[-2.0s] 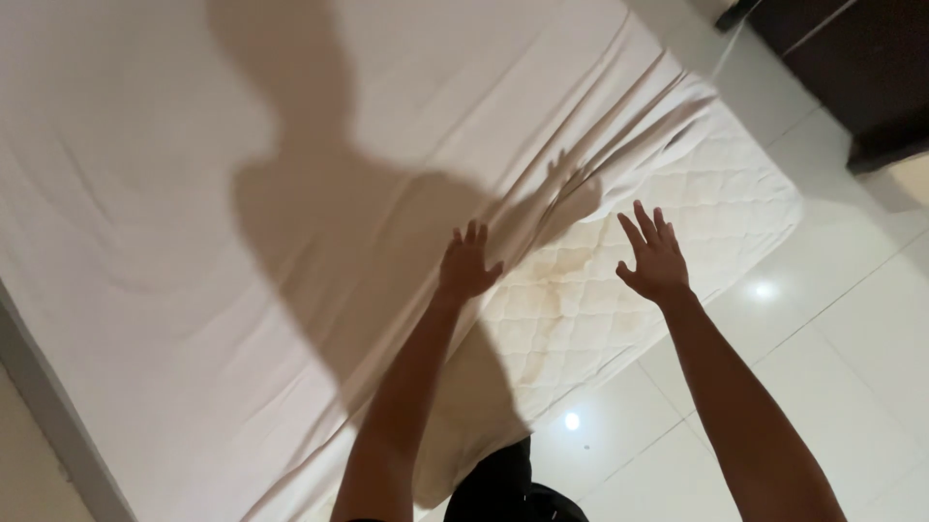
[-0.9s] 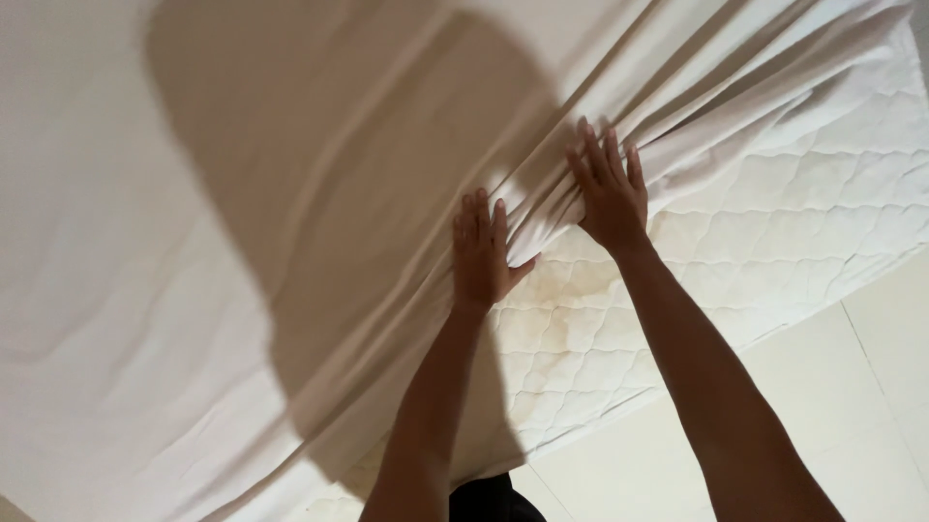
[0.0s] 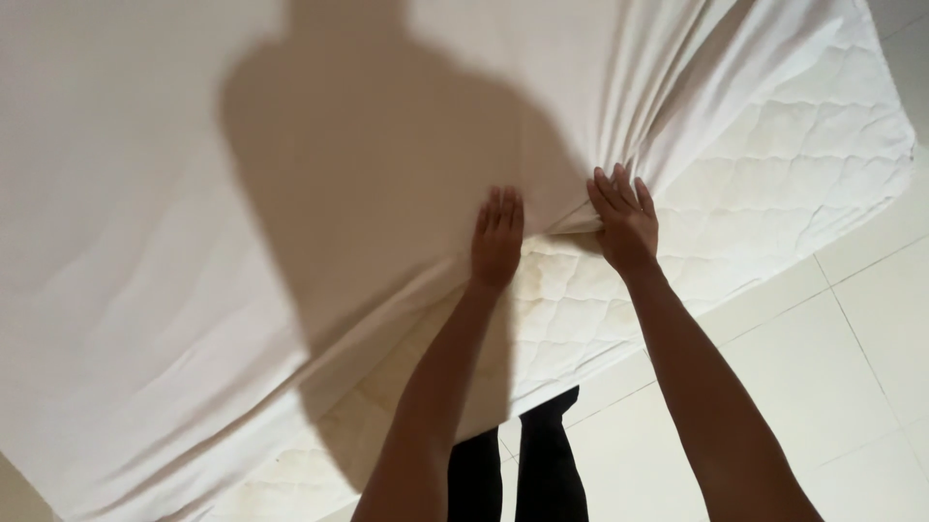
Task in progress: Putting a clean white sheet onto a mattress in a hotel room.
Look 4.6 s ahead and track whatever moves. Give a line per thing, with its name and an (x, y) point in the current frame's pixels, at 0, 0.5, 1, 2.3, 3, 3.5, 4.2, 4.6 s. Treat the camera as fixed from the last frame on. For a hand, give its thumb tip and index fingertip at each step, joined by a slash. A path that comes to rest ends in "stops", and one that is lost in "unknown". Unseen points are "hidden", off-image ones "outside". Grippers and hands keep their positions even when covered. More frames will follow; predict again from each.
white bed sheet: (334, 160) (380, 145) (467, 116) (870, 12) outside outside outside outside
left hand: (512, 225)/(516, 195) (583, 215)/(595, 178) (623, 207)/(625, 156) (826, 183)/(868, 100) outside (921, 93)/(924, 59) outside outside
right hand: (607, 215)/(590, 180) (635, 231)/(619, 190) (673, 201)/(692, 140) outside outside outside outside outside

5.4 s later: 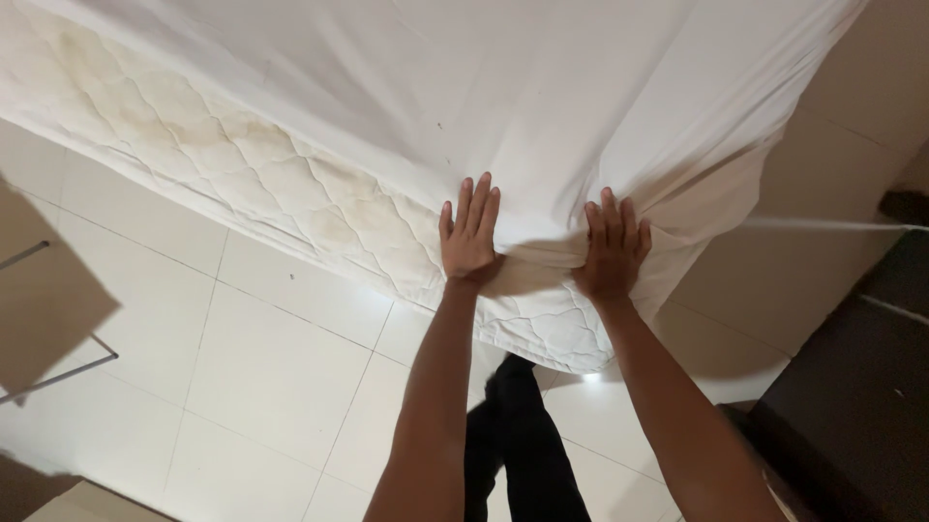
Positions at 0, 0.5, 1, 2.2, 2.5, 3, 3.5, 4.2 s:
white bed sheet: (523, 101) (522, 123) (510, 140) (476, 91) (472, 90) (478, 80) (470, 71) (525, 97)
left hand: (485, 236)/(494, 189) (487, 236)/(496, 193) (487, 240)/(496, 190) (558, 169)/(560, 148) (569, 200)/(563, 143) (565, 202)/(566, 139) (547, 187)/(569, 143) (545, 193)/(560, 152)
right hand: (584, 237)/(592, 205) (596, 241)/(595, 210) (593, 227)/(592, 215) (583, 234)/(600, 195) (584, 197)/(599, 153) (586, 186)/(605, 145) (588, 180)/(603, 139) (578, 195)/(592, 159)

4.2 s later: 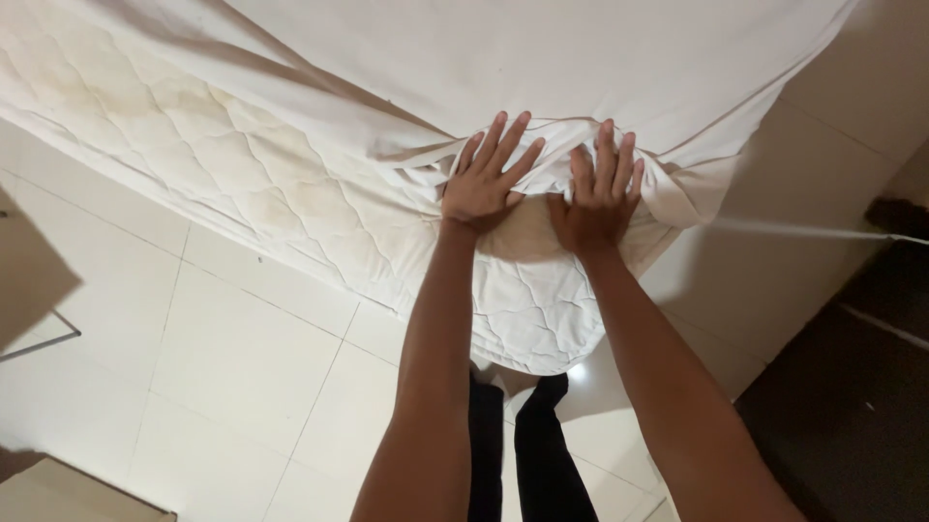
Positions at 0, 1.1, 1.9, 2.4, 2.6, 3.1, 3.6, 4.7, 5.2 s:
white bed sheet: (508, 73) (498, 30) outside outside outside (364, 4) (368, 3) (357, 45) (366, 46)
left hand: (524, 181)/(540, 136) (536, 158)/(518, 143) (508, 193)/(514, 177) (507, 181)/(523, 162) (507, 188)/(525, 169) (541, 231)/(548, 209) (533, 237)/(564, 225) (458, 219)/(466, 182) (438, 183)/(425, 150)
right hand: (558, 187)/(576, 148) (553, 151)/(561, 108) (596, 180)/(582, 142) (586, 248)/(570, 213) (579, 247)/(581, 193) (592, 192)/(623, 128) (615, 225)/(620, 176) (526, 251)/(540, 199) (529, 230)/(533, 183)

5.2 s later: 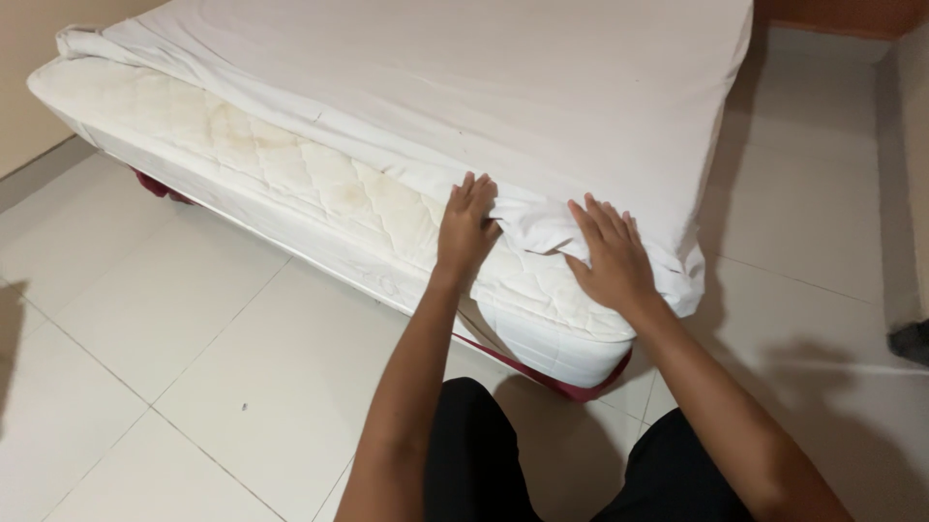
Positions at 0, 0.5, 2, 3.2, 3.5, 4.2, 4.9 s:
white bed sheet: (479, 94) (468, 91) (457, 74) (455, 71) (455, 78) (510, 94) (578, 129)
left hand: (494, 223)/(493, 184) (494, 226)/(486, 189) (499, 230)/(493, 196) (548, 231)/(551, 191) (542, 225)/(552, 193) (555, 221)/(560, 183) (546, 244)/(538, 205)
right hand: (568, 259)/(574, 203) (562, 256)/(569, 207) (566, 254)/(570, 214) (581, 258)/(590, 214) (585, 247)/(597, 209) (609, 241)/(619, 197) (553, 258)/(552, 213)

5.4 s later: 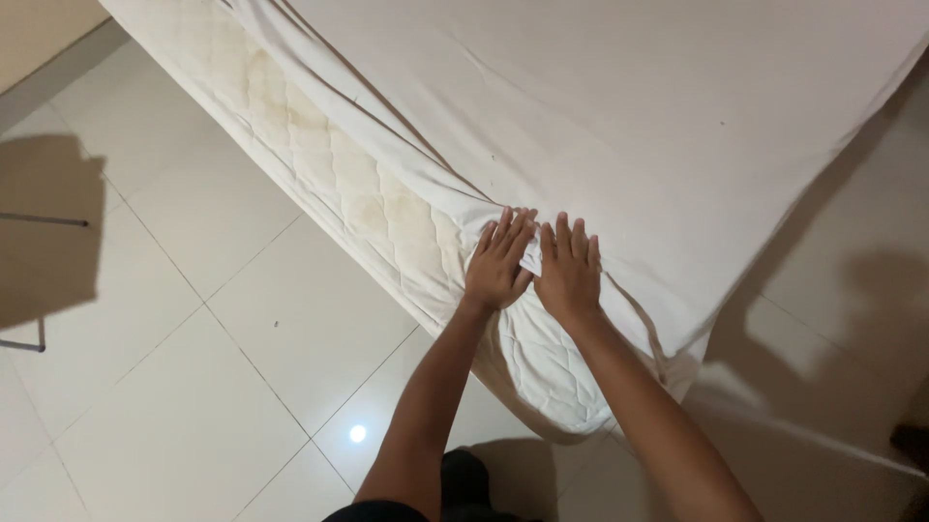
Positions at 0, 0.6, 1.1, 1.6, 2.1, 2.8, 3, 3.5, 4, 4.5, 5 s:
white bed sheet: (610, 116) (576, 108) (580, 93) (562, 96) (556, 107) (522, 108) (517, 105) (513, 114) (512, 112) (507, 115) (526, 91)
left hand: (528, 270)/(530, 224) (523, 264)/(530, 218) (461, 225)/(465, 203) (439, 220)/(445, 196) (440, 194)/(434, 172) (378, 213)/(380, 178) (377, 212)/(376, 179) (373, 221)/(373, 204) (372, 232)/(374, 218) (414, 239)/(403, 199) (428, 220)/(424, 190)
right hand: (539, 277)/(547, 229) (552, 275)/(540, 234) (538, 283)/(528, 240) (476, 245)/(480, 198) (457, 229)/(453, 187) (452, 238)/(448, 193) (452, 239)/(449, 195) (453, 242)/(443, 207) (460, 239)/(450, 201) (461, 240)/(447, 199) (469, 247)/(446, 213)

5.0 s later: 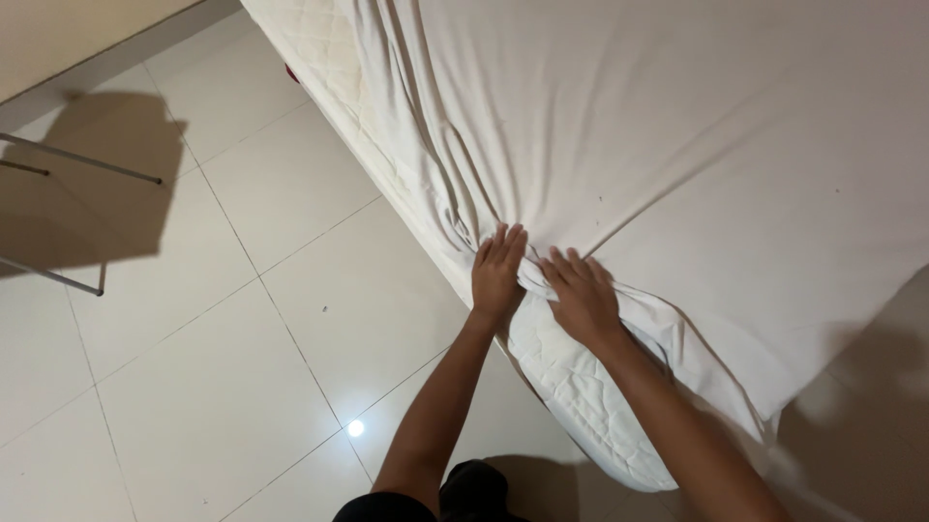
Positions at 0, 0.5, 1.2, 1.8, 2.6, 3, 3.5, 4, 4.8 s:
white bed sheet: (660, 152) (662, 153) (654, 151) (659, 154) (609, 154) (601, 166) (610, 167) (610, 159) (634, 169)
left hand: (521, 262)/(525, 233) (523, 262)/(521, 232) (512, 267)/(521, 234) (523, 272)/(522, 233) (535, 279)/(559, 240) (531, 265)/(554, 244) (550, 289)/(555, 253) (531, 298)/(564, 272) (657, 372)/(680, 330)
right hand: (559, 298)/(543, 261) (572, 287)/(577, 241) (567, 290)/(578, 244) (566, 287)/(585, 245) (607, 301)/(614, 252) (610, 303)/(615, 254) (600, 315)/(618, 267) (606, 361)/(622, 315) (680, 394)/(721, 348)

